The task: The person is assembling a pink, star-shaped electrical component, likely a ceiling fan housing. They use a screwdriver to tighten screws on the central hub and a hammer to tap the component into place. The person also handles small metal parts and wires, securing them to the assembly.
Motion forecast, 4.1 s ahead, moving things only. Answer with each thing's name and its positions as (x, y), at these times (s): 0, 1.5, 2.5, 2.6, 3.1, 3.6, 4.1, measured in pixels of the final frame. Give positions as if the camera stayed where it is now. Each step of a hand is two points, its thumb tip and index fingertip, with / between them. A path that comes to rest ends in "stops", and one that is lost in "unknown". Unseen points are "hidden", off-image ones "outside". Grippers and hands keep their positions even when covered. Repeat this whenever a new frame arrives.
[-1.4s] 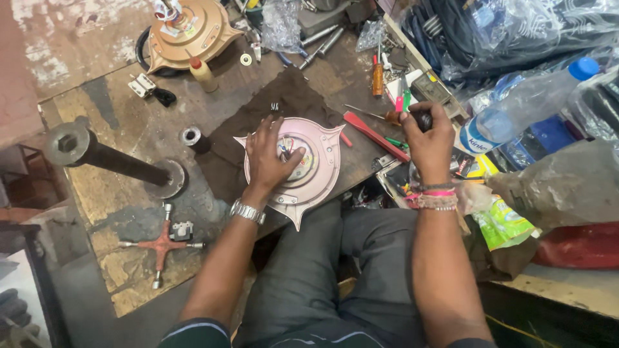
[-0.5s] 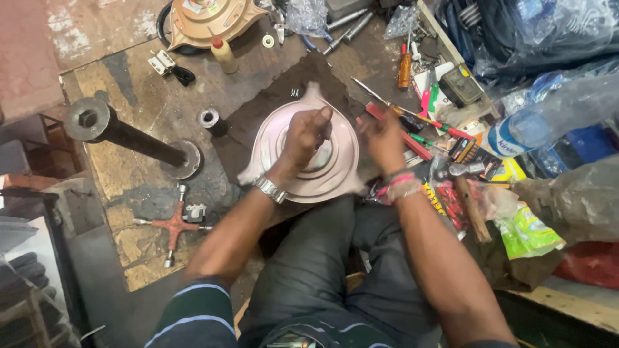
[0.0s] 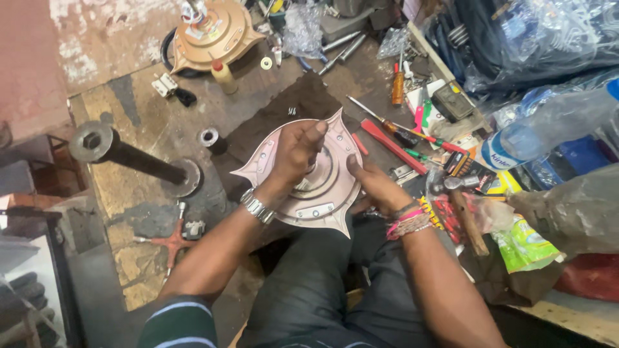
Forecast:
pink star-shaped fan housing: (306, 174) (312, 158) (301, 160) stops
wooden-handled ball-peen hammer: (464, 212) (476, 204) (335, 169) (339, 177) (342, 174) (324, 169) (344, 173)
left hand: (320, 124)/(315, 148) (313, 108)/(312, 136) (316, 187)/(296, 135) (318, 187)/(297, 135) (318, 183)/(294, 140) (325, 182)/(293, 135) (321, 186)/(299, 134)
right hand: (354, 163)/(347, 172) (458, 215)/(472, 204) (343, 195)/(356, 168) (341, 196)/(358, 168) (347, 194)/(358, 171) (330, 191)/(338, 165) (348, 196)/(359, 167)

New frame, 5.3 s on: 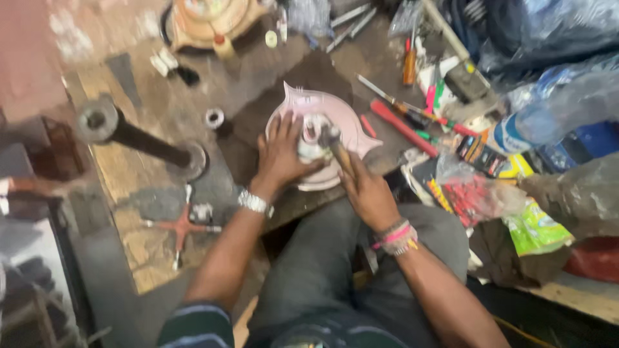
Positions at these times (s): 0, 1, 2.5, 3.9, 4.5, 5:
pink star-shaped fan housing: (311, 139) (315, 146) (316, 131) (310, 120) (295, 115) (311, 116)
wooden-handled ball-peen hammer: (339, 155) (437, 177) (428, 168) (430, 169) (405, 150) (353, 148)
left hand: (326, 169)/(300, 118) (330, 106)/(325, 130) (311, 70)/(310, 105) (284, 99)/(297, 100) (294, 121)/(308, 122) (305, 122)/(318, 123)
right hand: (341, 175)/(348, 151) (376, 141)/(379, 138) (355, 180)/(362, 180) (411, 175)/(420, 159) (385, 173)/(388, 163) (354, 178)/(364, 157)

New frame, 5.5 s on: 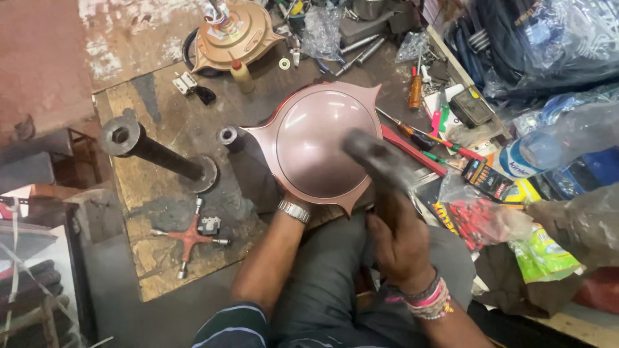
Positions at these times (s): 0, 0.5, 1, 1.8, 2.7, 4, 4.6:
pink star-shaped fan housing: (324, 143) (330, 151) (323, 148) (310, 147) (318, 160) stops
wooden-handled ball-peen hammer: (389, 193) (368, 178) (417, 185) (441, 192) (502, 232) stops
left hand: (323, 147)/(336, 150) (325, 152)/(337, 152) (321, 153)/(333, 153) (301, 142)/(312, 137) (326, 145)/(323, 132) (323, 108)/(322, 135) (324, 113)/(322, 139)
right hand: (376, 218)/(388, 191) (366, 197)/(376, 184) (400, 215)/(409, 194) (438, 216)/(451, 196) (416, 199)/(424, 183) (320, 297)/(324, 291) (320, 291)/(319, 286)

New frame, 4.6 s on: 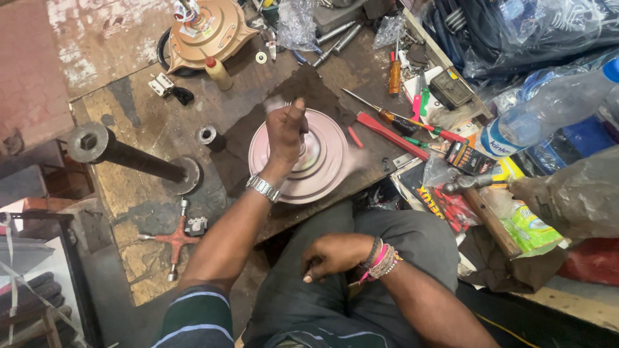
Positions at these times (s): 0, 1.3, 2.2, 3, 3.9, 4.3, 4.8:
screwdriver with black and amber handle: (387, 116) (387, 116) (387, 116) (381, 106) (346, 84) (337, 77) (341, 51)
left hand: (299, 103)/(302, 130) (304, 108)/(307, 134) (319, 163)/(289, 121) (323, 160)/(291, 125) (316, 149)/(309, 125) stops
right hand: (308, 281)/(308, 277) (306, 283)/(304, 276) (343, 215)/(339, 200) (403, 122)/(412, 112) (380, 84)/(371, 96) (357, 89)/(348, 112) (376, 88)/(353, 111)

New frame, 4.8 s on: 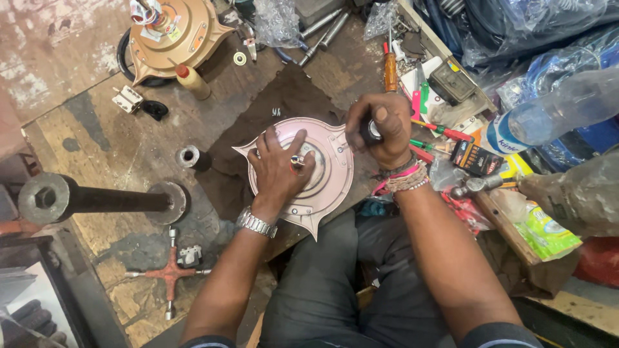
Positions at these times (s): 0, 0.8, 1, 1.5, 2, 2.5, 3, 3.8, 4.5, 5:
screwdriver with black and amber handle: (368, 132) (357, 131) (357, 127) (357, 128) (362, 124) (358, 131) (340, 141) (356, 136) (359, 142) (346, 127)
right hand: (384, 111)/(354, 129) (358, 118)/(345, 133) (354, 105)/(340, 115) (346, 142)/(332, 115) (349, 138)/(354, 93) (344, 148)/(337, 107) (330, 151)/(321, 111) (362, 137)/(344, 109) (358, 148)/(343, 132) (341, 134)/(335, 102)

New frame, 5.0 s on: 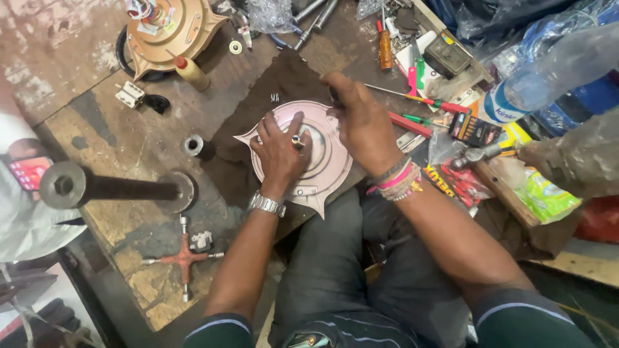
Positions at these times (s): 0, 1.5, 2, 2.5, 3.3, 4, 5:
screwdriver with black and amber handle: (337, 101) (360, 100) (331, 85) (335, 87) (333, 85) (331, 85) (348, 89)
right hand: (336, 112)/(327, 78) (340, 99)/(354, 53) (322, 92)/(319, 56) (336, 101)/(323, 70) (334, 99)/(321, 64) (334, 94)/(324, 58) (351, 93)/(354, 51)

